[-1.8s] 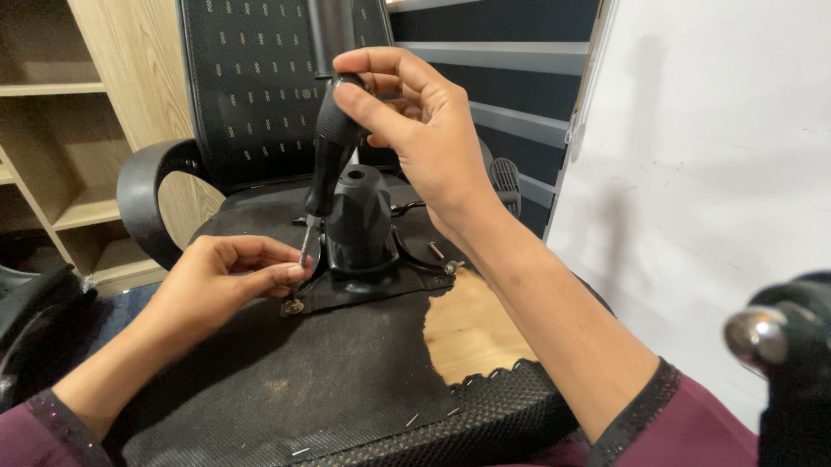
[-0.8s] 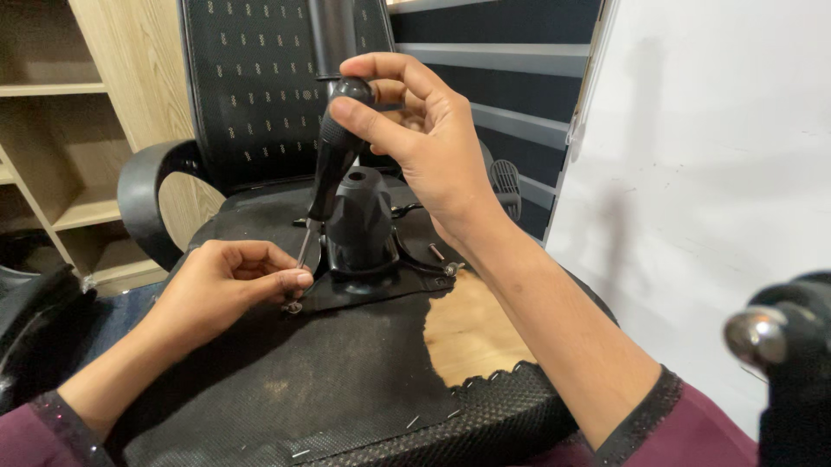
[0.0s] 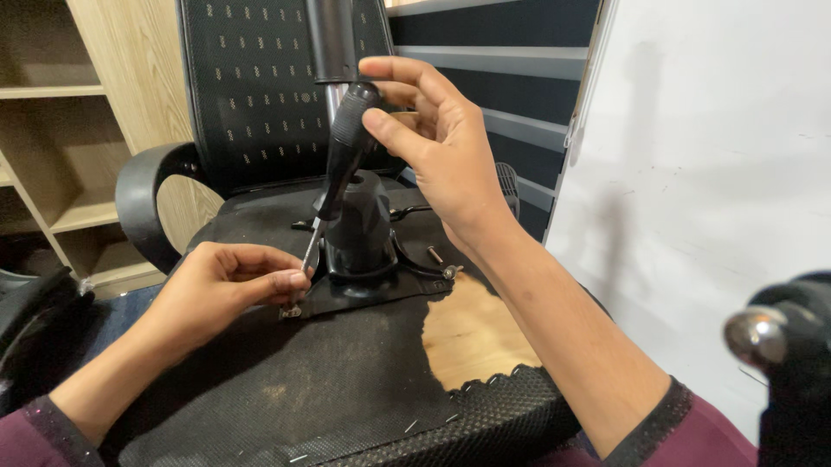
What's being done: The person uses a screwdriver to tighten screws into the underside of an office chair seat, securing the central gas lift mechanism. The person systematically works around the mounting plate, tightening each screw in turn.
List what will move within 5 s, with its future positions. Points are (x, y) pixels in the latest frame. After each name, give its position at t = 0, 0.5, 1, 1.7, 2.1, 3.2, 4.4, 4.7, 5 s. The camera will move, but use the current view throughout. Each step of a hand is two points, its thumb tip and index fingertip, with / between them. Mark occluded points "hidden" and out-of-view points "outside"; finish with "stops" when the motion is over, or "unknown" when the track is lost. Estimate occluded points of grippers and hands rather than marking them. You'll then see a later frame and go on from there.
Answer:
black-handled screwdriver: (336, 180) (331, 180) (336, 184) (339, 183) (338, 183) (360, 187) (542, 220) (543, 224) (540, 227)
metal screw with washer: (452, 271) (452, 271) (452, 271) (452, 271) (452, 271) (452, 271) (452, 271) (452, 271) (469, 276)
left hand: (296, 275)/(304, 274) (293, 274)/(300, 272) (294, 277)/(301, 272) (287, 269)/(302, 263) (291, 271)/(306, 267) (298, 307)/(308, 286) (433, 300)/(452, 273) (455, 286)/(464, 269) (446, 276)/(455, 266)
right hand: (366, 123)/(362, 74) (354, 121)/(354, 73) (354, 128)/(363, 83) (363, 134)/(366, 78) (364, 131)/(363, 79) (387, 136)/(390, 83) (618, 214)/(605, 221) (618, 214)/(603, 221) (613, 214)/(598, 224)

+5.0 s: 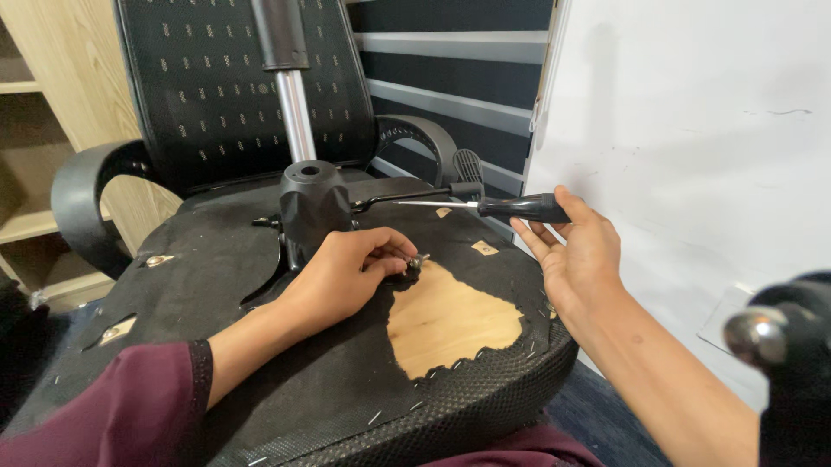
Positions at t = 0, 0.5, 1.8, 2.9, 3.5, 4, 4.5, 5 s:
black-handled screwdriver: (495, 208) (493, 210) (496, 209) (494, 208) (498, 212) (482, 205) (467, 183) (449, 177)
left hand: (402, 263)/(412, 252) (405, 261)/(415, 255) (440, 272)/(435, 245) (385, 298)/(399, 291) (380, 279)/(385, 243) (394, 263)/(419, 254) (416, 262)/(429, 256) (414, 259)/(419, 252)
right hand: (563, 190)/(549, 201) (561, 190)/(549, 202) (563, 192)/(556, 204) (568, 185)/(551, 200) (583, 167)/(559, 200) (542, 126)/(525, 138) (507, 105)/(527, 89) (462, 101)/(490, 73)

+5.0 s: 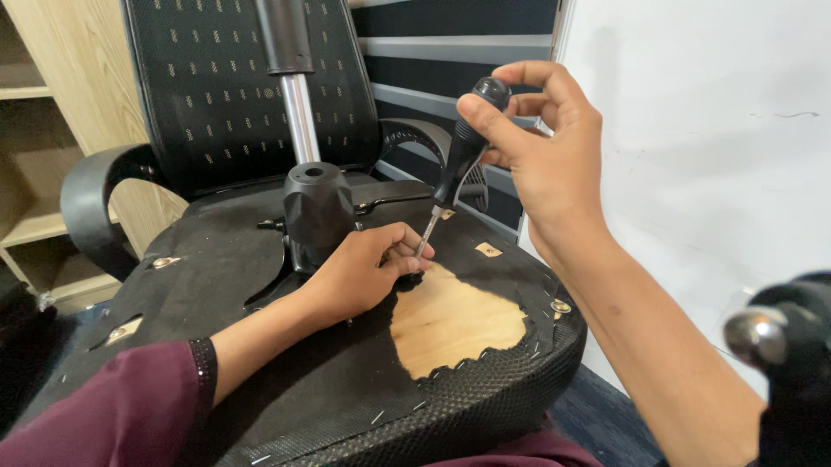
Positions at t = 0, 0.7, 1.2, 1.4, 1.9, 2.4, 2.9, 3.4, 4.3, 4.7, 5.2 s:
black-handled screwdriver: (453, 180) (435, 186) (421, 187) (412, 190) (434, 181) (401, 189) (364, 180) (429, 179) (355, 183) (371, 193) (434, 181)
left hand: (418, 262)/(423, 256) (417, 268)/(420, 264) (417, 248)/(410, 265) (412, 243)/(407, 261) (419, 257)/(422, 254) (409, 251)/(410, 262) (404, 256)/(412, 248) (406, 250)/(414, 250) (401, 248)/(402, 258) (404, 261)/(405, 262) (411, 254)/(420, 254)
right hand: (466, 105)/(493, 78) (435, 131)/(454, 90) (417, 135)/(431, 82) (401, 144)/(416, 83) (445, 132)/(461, 72) (385, 152)/(394, 80) (328, 184)/(337, 94) (428, 126)/(448, 68) (349, 204)/(341, 90) (358, 183)/(364, 90) (446, 154)/(464, 73)

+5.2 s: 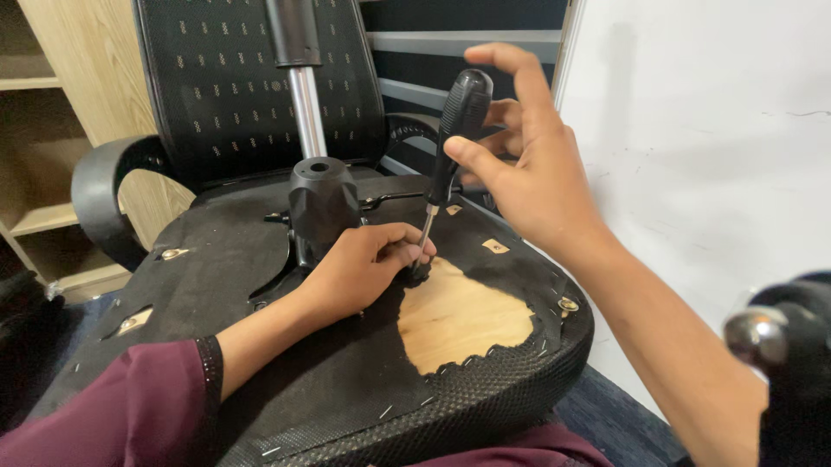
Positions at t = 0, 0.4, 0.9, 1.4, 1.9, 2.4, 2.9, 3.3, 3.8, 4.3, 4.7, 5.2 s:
black-handled screwdriver: (441, 176) (463, 179) (458, 174) (462, 174) (468, 177) (471, 178) (473, 181) (472, 180) (476, 180) (495, 198) (501, 202) (482, 191)
left hand: (417, 250)/(426, 250) (413, 250)/(427, 250) (418, 259)/(428, 248) (418, 262)/(428, 252) (421, 266)/(427, 255) (419, 263)/(429, 249) (421, 267)/(431, 254) stops
right hand: (455, 149)/(475, 65) (474, 131)/(506, 76) (482, 125)/(491, 74) (492, 125)/(493, 72) (493, 122)/(508, 84) (488, 127)/(508, 81) (501, 118)/(507, 96) (530, 119)/(515, 87) (508, 114)/(508, 98) (504, 135)/(504, 121) (509, 157)/(534, 159) (514, 180)/(504, 136)

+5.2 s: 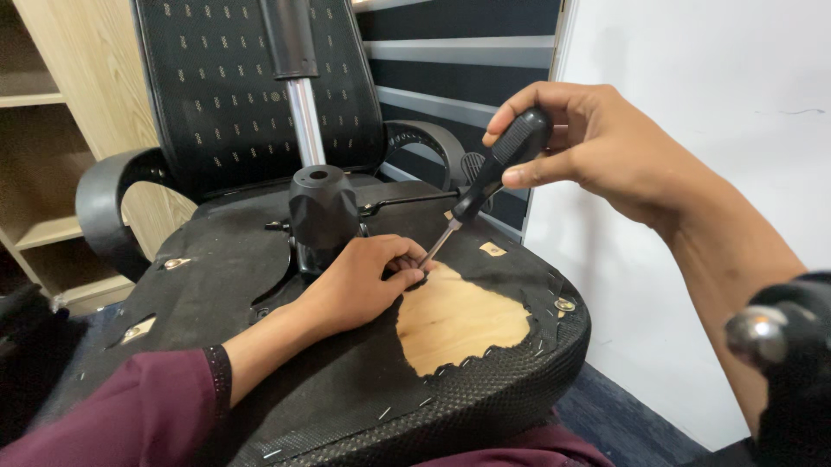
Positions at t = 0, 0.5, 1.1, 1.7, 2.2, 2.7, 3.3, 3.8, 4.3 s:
black-handled screwdriver: (476, 196) (502, 218) (486, 202) (490, 201) (477, 216) (487, 197) (490, 192) (493, 200) (491, 199)
right hand: (507, 184)/(496, 142) (509, 174)/(526, 189) (517, 194)/(497, 159) (513, 176)/(515, 166) (538, 202)/(495, 180) (546, 98)/(531, 138) (515, 135)/(518, 125) (539, 170)/(520, 139) (501, 137)/(509, 155)

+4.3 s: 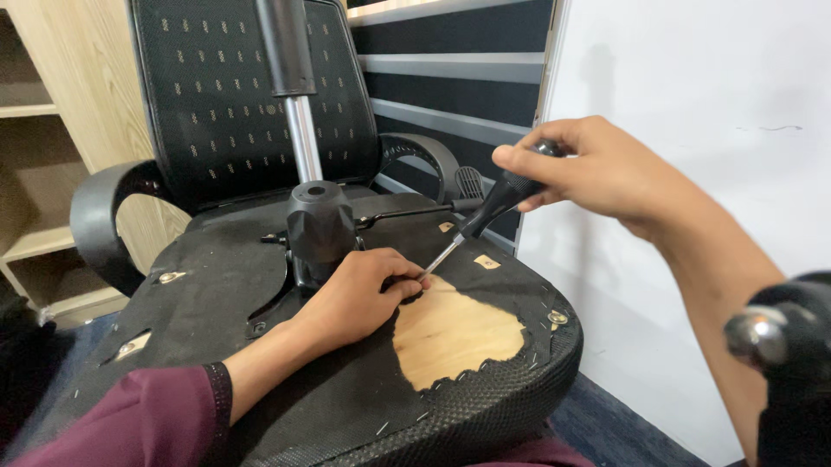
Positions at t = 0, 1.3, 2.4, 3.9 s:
black-handled screwdriver: (486, 214) (449, 211) (448, 202) (452, 201)
right hand: (495, 155)/(503, 172) (446, 194)/(447, 182) (448, 168)/(458, 124) (469, 181)/(471, 126)

